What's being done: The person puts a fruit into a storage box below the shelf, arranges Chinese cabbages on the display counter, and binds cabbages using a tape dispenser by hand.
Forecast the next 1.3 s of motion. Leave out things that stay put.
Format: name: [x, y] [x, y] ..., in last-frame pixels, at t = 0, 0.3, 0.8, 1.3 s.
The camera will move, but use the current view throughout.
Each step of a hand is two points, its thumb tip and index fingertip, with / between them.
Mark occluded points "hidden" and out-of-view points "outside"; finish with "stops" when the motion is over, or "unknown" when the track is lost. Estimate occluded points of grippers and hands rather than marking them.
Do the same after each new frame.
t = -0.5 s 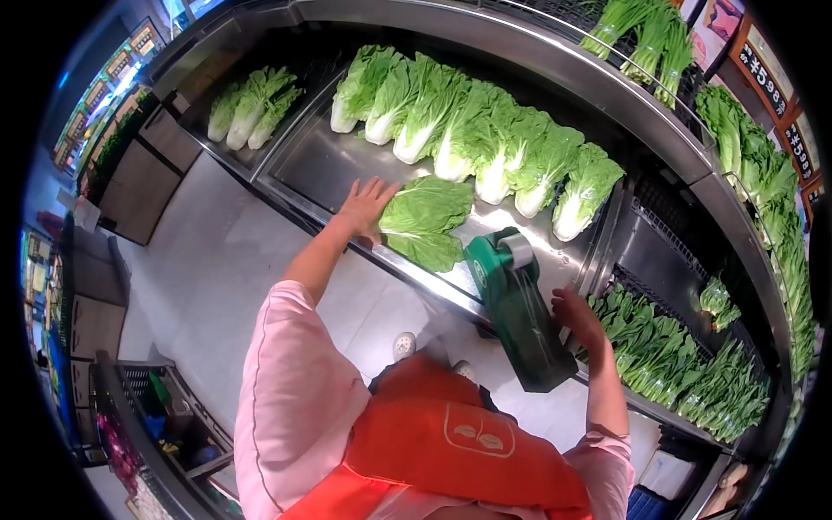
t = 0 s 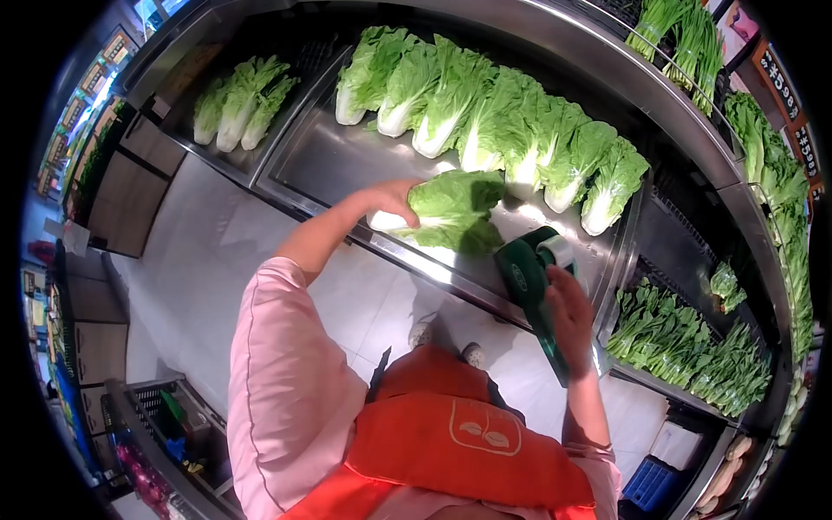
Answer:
Chinese cabbage: [439, 211] [414, 212] [418, 339] [407, 393]
left hand: [416, 229]/[433, 192] [393, 220]/[407, 227] [390, 370]/[418, 355] [368, 421]/[419, 413]
right hand: [549, 291]/[551, 272] [468, 305]/[459, 295] [457, 328]/[431, 323] [458, 387]/[431, 384]

